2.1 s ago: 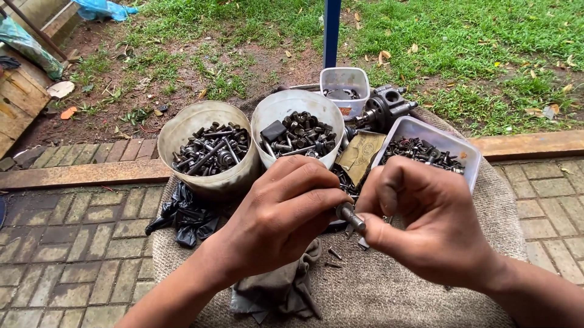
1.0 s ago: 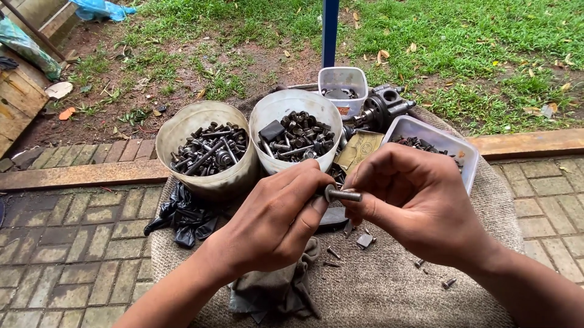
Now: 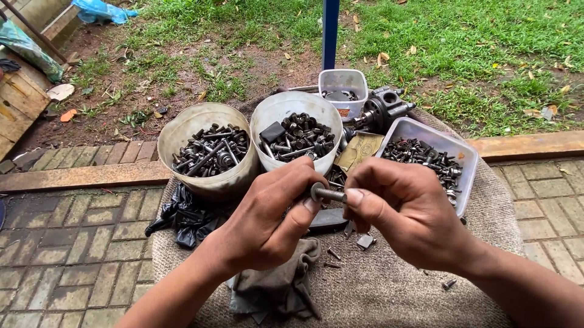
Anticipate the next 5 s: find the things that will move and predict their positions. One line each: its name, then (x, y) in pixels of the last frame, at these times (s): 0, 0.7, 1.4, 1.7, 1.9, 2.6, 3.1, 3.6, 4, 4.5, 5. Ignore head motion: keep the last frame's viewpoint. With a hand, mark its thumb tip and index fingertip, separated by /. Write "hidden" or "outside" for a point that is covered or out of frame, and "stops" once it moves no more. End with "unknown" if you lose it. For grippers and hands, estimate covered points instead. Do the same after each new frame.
metal bolt with washer: (328, 194) (339, 205) (336, 209) (337, 212) (336, 211) (335, 213) (334, 213) (333, 218) (334, 216) (338, 208) (340, 213)
left hand: (316, 197)/(323, 199) (330, 212)/(323, 219) (322, 219)/(319, 221) (317, 222)/(314, 222) (318, 221)/(315, 222) (322, 225)/(319, 224) (324, 225)/(321, 223) (320, 230)/(318, 225) (321, 229)/(313, 227) (326, 217)/(318, 220) (333, 224)/(330, 215)
right hand: (350, 196)/(351, 210) (344, 206)/(349, 219) (343, 208)/(346, 219) (340, 222)/(344, 231) (338, 213)/(344, 224) (344, 214)/(347, 224) (340, 213)/(348, 225) (337, 218)/(346, 229) (336, 221)/(344, 232) (341, 202)/(349, 214) (350, 204)/(354, 216)

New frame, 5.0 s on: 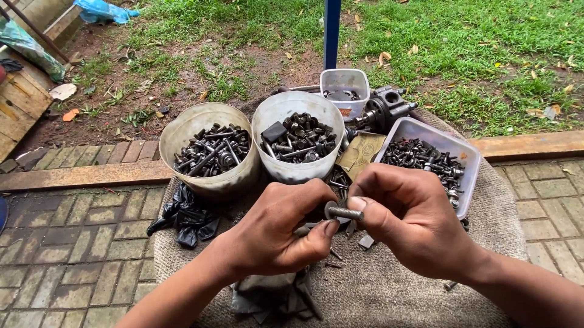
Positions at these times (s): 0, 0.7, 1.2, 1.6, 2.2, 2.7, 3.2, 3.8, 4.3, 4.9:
metal bolt with washer: (341, 212) (347, 203) (351, 200) (353, 206) (355, 209) (357, 218) (359, 227) (357, 225) stops
left hand: (334, 224)/(332, 215) (328, 212)/(341, 208) (331, 204)/(341, 196) (331, 213)/(342, 205) (330, 215)/(342, 210) (334, 225)/(348, 219) (333, 231)/(355, 226) (330, 232)/(353, 223) (330, 231)/(355, 229) (331, 232)/(351, 232)
right hand: (352, 203)/(355, 216) (353, 205)/(356, 215) (355, 202)/(360, 214) (359, 209)/(362, 221) (360, 215)/(362, 226) (363, 212)/(369, 224) (364, 218)/(359, 226) (362, 226)/(361, 235) (361, 218)/(360, 230) (360, 218)/(355, 228)

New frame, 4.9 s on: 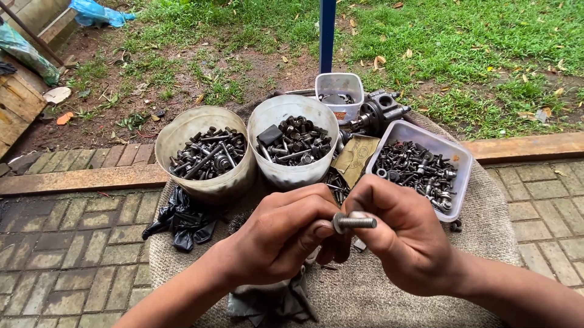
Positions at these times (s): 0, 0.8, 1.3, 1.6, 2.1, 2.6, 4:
metal bolt with washer: (350, 222) (350, 223) (350, 222) (343, 242) (341, 241) (343, 231) (343, 218)
left hand: (325, 233)/(345, 233) (324, 229)/(340, 234) (330, 232)/(347, 220) (332, 237)/(348, 221) (329, 237)/(342, 225) (330, 225)/(340, 214) (332, 215)/(334, 206)
right hand: (354, 219)/(350, 229) (355, 227)/(350, 236) (361, 191)/(362, 206) (368, 207)/(361, 219) (364, 230)/(361, 236) (359, 224)/(361, 231) (353, 224)/(355, 231)

